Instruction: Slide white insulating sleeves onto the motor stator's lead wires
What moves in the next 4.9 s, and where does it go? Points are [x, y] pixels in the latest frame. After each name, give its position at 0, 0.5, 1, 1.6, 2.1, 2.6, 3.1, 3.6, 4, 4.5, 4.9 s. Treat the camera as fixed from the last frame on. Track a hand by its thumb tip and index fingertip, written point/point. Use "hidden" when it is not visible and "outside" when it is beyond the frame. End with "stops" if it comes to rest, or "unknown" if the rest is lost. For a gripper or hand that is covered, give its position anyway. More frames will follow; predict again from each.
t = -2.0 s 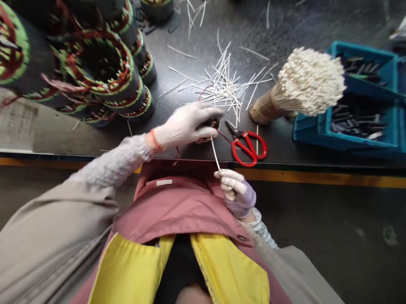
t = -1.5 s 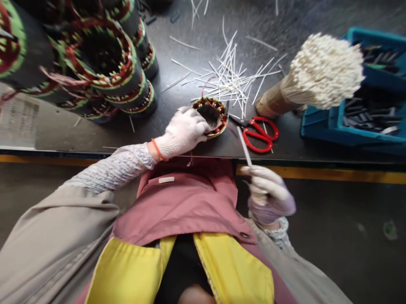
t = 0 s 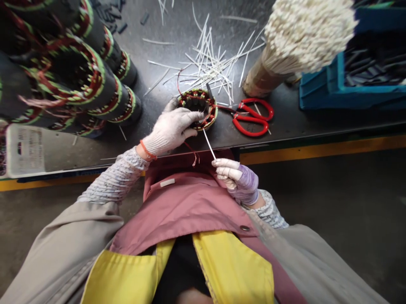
white insulating sleeve: [209, 145] [209, 145] [209, 145] [208, 144] [212, 146] [209, 145] [208, 147] [215, 157] [215, 152] [208, 142] [212, 139]
left hand: [196, 130]/[204, 117] [195, 131]/[203, 117] [194, 129]/[200, 116] [191, 126]/[198, 116] [191, 128]/[199, 116] [191, 127]/[199, 115] [201, 136]/[205, 128] [204, 133]/[208, 131] [197, 133]/[203, 121] [198, 126]/[203, 108] [201, 124]/[205, 115]
right hand: [218, 173]/[214, 171] [217, 175]/[214, 174] [217, 176]/[214, 175] [214, 175]/[211, 173] [221, 177]/[219, 175] [216, 175]/[214, 174] [212, 173]/[209, 172] [210, 137]/[207, 146] [202, 133]/[201, 144] [199, 129]/[199, 138] [218, 155]/[206, 138]

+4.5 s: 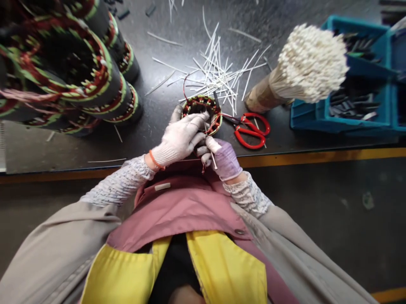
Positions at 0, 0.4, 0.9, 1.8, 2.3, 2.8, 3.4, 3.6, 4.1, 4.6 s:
white insulating sleeve: [212, 152] [217, 150] [214, 135] [208, 137] hidden hidden [206, 151] [203, 143] [208, 156] [236, 150]
left hand: [202, 135]/[208, 118] [206, 133]/[210, 125] [206, 128]/[209, 124] [206, 134]/[209, 132] [209, 134]/[215, 133] [208, 132]/[218, 132] [203, 133]/[207, 115] [199, 139]/[208, 120] [183, 134]/[186, 125] [190, 129]/[195, 130]
right hand: [204, 139]/[201, 146] [223, 167]/[210, 148] [211, 142]/[206, 140] [206, 142]/[204, 146] [212, 142]/[212, 141] unknown

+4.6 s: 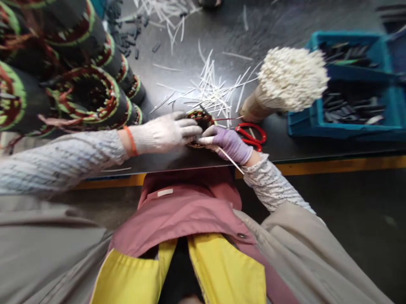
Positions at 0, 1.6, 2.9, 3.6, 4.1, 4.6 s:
white insulating sleeve: [230, 159] [250, 137] stops
white insulating sleeve: hidden [226, 154] [205, 158] [203, 151] [201, 153] [213, 159]
left hand: [185, 141]/[190, 141] [196, 148]/[200, 142] [198, 145]/[204, 133] [203, 143]/[205, 143] [201, 141]/[204, 142] [186, 142]/[200, 141]
right hand: [200, 145]/[193, 143] [247, 165]/[248, 163] [213, 183]/[210, 180] [203, 153]/[204, 156] [203, 157]/[207, 160] [241, 112]/[236, 112]

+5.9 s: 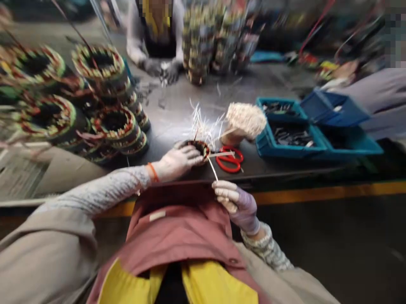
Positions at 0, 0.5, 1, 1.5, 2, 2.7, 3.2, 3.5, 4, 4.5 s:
white insulating sleeve: [213, 171] [202, 180] [201, 178] [200, 175] [202, 177] [202, 176] [205, 175] [203, 178] [202, 173] [203, 171]
left hand: [192, 167]/[202, 162] [195, 166]/[201, 158] [197, 167]/[202, 158] [198, 166]/[202, 158] [200, 165]/[203, 156] [199, 165]/[203, 156] [198, 166]/[206, 155] [199, 167]/[206, 165] [196, 168]/[201, 153] [197, 166]/[204, 151]
right hand: [219, 201]/[216, 198] [204, 208]/[199, 204] [202, 205]/[197, 201] [201, 200]/[197, 197] [202, 202]/[198, 199] [203, 202]/[199, 198] [204, 198]/[201, 195] [203, 197]/[199, 194] [202, 184]/[199, 183] [205, 179]/[202, 179]

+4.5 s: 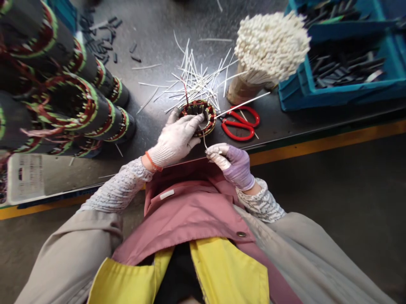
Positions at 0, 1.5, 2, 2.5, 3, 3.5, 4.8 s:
motor stator with copper windings: [199, 119] [186, 127] [190, 121] stops
white insulating sleeve: [206, 144] hidden hidden [203, 189] [207, 182] [211, 175] [201, 143]
yellow-handled awl: hidden [268, 97] [218, 169] [202, 148] [264, 110] [261, 113] [261, 113]
left hand: [198, 137]/[203, 116] [188, 145]/[191, 135] [192, 139]/[194, 128] [191, 142]/[197, 132] [192, 137]/[194, 129] [191, 137]/[195, 128] [192, 138]/[196, 124]
right hand: [209, 153]/[206, 153] [263, 104]/[267, 114] [222, 174]/[216, 165] [207, 151]/[205, 165] [267, 113]/[269, 119] [219, 147]/[213, 145] [203, 162]/[196, 159]

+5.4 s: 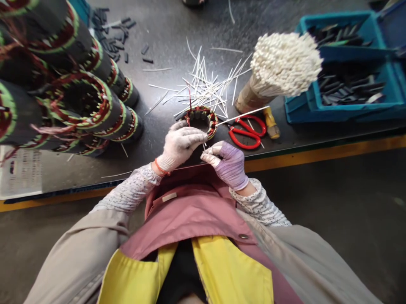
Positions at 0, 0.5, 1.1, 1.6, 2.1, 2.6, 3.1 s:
motor stator with copper windings: [200, 124] [200, 123] [197, 126] [192, 132] [199, 137] [188, 139] [188, 141]
white insulating sleeve: [206, 147] [206, 145] [204, 142] [202, 138] [201, 165] [201, 165] hidden
red-handled scissors: [244, 131] [244, 131] [244, 131] [244, 131] [240, 132] [230, 160] [230, 167]
left hand: [205, 139]/[207, 140] [204, 139]/[206, 140] [203, 138]/[206, 140] [200, 152]/[203, 147] [195, 155]/[197, 142] [191, 155]/[190, 144] [190, 158]/[190, 146]
right hand: [201, 152]/[204, 155] [199, 150]/[203, 154] [201, 147]/[208, 152] [203, 99]/[209, 121] [248, 134]/[239, 116] [222, 167]/[220, 149] [225, 165]/[223, 148]

